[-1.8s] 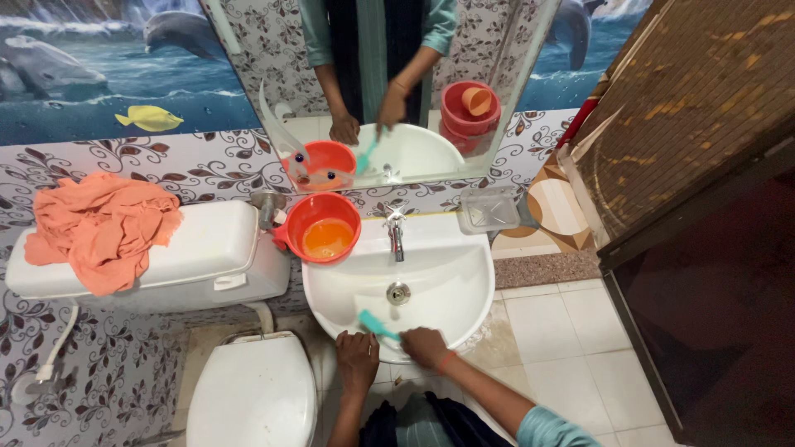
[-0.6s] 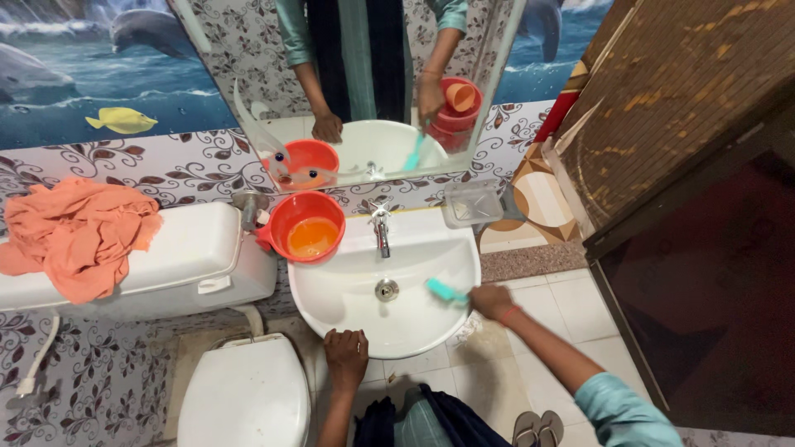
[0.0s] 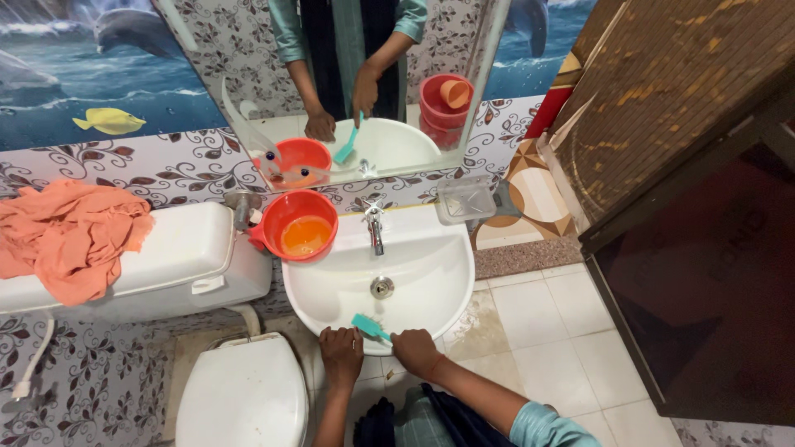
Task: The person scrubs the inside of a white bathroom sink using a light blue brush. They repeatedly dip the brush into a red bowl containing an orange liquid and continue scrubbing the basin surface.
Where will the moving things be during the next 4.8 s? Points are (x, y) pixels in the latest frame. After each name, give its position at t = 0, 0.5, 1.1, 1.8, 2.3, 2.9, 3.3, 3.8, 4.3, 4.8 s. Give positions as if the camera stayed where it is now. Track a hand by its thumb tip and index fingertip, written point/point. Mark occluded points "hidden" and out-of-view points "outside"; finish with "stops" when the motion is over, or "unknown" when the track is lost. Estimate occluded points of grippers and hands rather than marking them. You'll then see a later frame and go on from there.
light blue scrub brush: (375, 330) (428, 291) (434, 272) (411, 296) (375, 313) (420, 284) (384, 294) (392, 285) (420, 276) (350, 305)
right hand: (398, 346)/(399, 345) (445, 297)/(445, 295) (449, 284)/(451, 283) (429, 310)/(426, 304) (393, 331)/(391, 322) (432, 298)/(437, 297) (399, 310)/(402, 308) (404, 301)/(407, 300) (438, 293)/(440, 293) (370, 324)/(369, 314)

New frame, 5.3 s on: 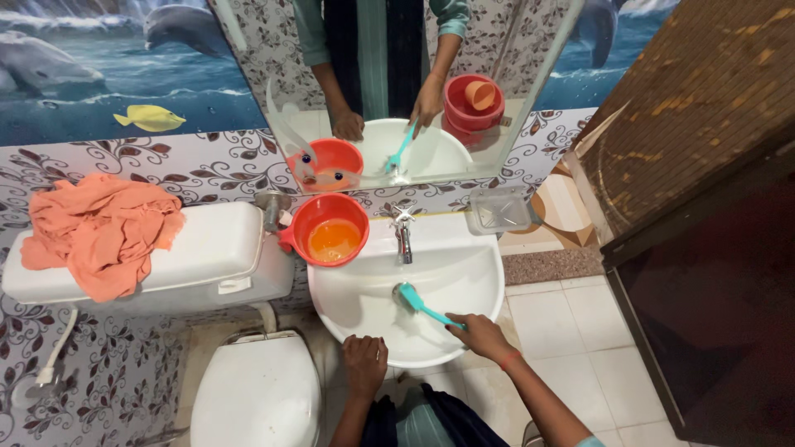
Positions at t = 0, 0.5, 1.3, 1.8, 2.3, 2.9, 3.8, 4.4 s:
light blue scrub brush: (424, 308) (386, 251) (334, 229) (333, 228) (362, 229) (472, 301) (450, 295) (458, 281)
right hand: (451, 330)/(449, 319) (421, 290)/(411, 258) (359, 237)/(364, 235) (356, 239)/(361, 237) (392, 261)/(394, 241) (488, 324)/(493, 319) (464, 305)/(467, 306) (473, 297)/(474, 294)

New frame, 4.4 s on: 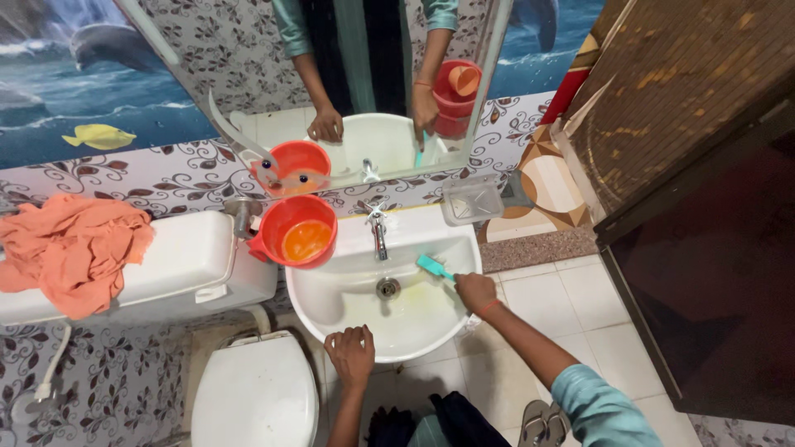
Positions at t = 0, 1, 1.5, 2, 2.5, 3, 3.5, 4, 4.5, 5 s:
light blue scrub brush: (439, 269) (418, 291) (415, 290) (355, 315) (420, 279) (400, 294) (349, 304) (424, 281) (419, 286) (388, 320)
right hand: (455, 284)/(456, 281) (432, 303)/(430, 294) (428, 304)/(431, 302) (375, 335)/(375, 327) (431, 296)/(435, 292) (411, 310)/(412, 305) (371, 324)/(371, 317) (437, 293)/(437, 292) (434, 300)/(435, 299) (403, 341)/(404, 337)

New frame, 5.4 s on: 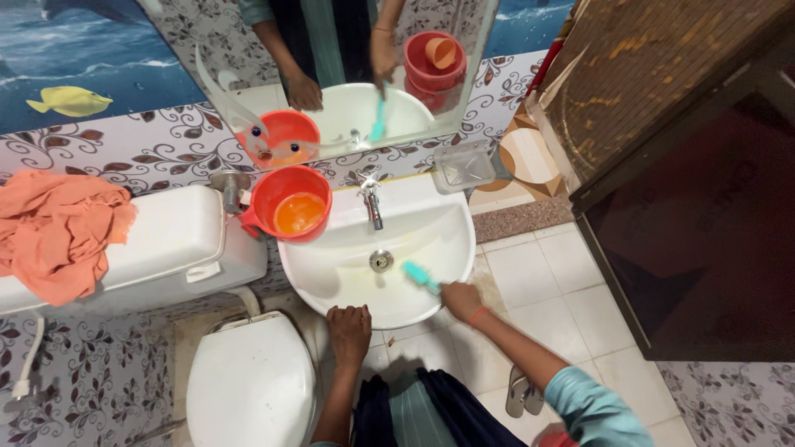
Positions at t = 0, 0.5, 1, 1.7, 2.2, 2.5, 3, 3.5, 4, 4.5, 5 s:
light blue scrub brush: (425, 279) (397, 294) (441, 248) (413, 272) (371, 293) (404, 265) (383, 264) (426, 246) (383, 266) (420, 254) (413, 268)
right hand: (441, 294)/(443, 293) (417, 312)/(419, 308) (458, 266)/(460, 264) (428, 288)/(428, 282) (394, 312)/(393, 305) (415, 279)/(418, 279) (397, 278)/(399, 275) (443, 264)/(444, 262) (396, 281)/(397, 275) (434, 268)/(438, 267) (432, 284)/(433, 281)

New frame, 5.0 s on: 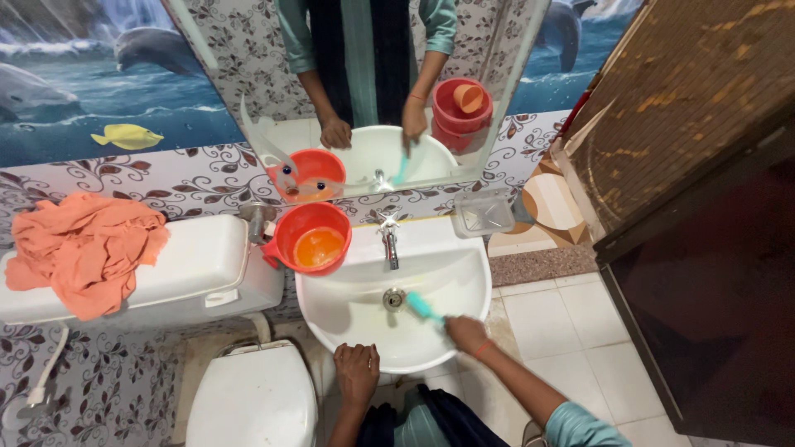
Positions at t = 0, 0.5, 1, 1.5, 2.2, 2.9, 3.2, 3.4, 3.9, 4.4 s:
light blue scrub brush: (426, 310) (398, 328) (448, 290) (370, 338) (403, 328) (445, 294) (366, 337) (399, 331) (418, 323) (442, 305)
right hand: (444, 328)/(446, 325) (416, 343)/(417, 340) (464, 308)/(468, 307) (391, 362)/(392, 355) (425, 348)/(424, 341) (458, 308)/(462, 309) (390, 356)/(392, 351) (417, 346)/(417, 342) (437, 335)/(440, 337) (460, 318)/(464, 319)

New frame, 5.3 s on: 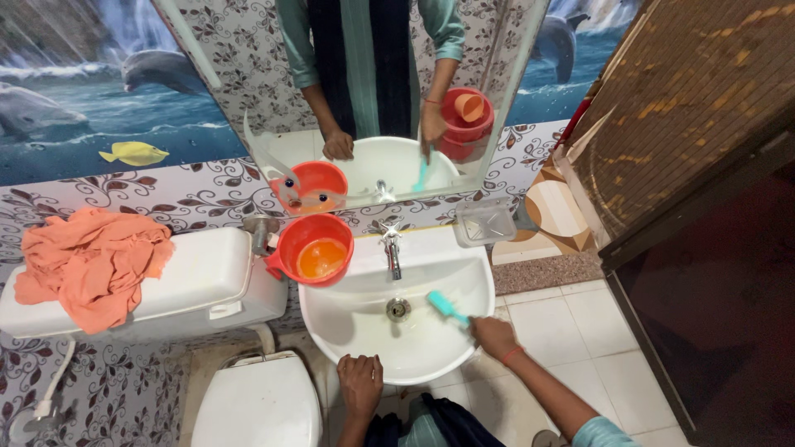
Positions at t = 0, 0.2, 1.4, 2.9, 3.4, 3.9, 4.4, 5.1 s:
light blue scrub brush: (451, 310) (459, 295) (374, 350) (435, 322) (419, 331) (414, 337) (443, 316) (393, 345)
right hand: (469, 328)/(472, 328) (479, 317)/(479, 314) (402, 372)/(399, 362) (454, 335)/(457, 335) (439, 347)/(440, 344) (434, 350)/(434, 345) (462, 332)/(465, 332) (415, 361)/(414, 355)

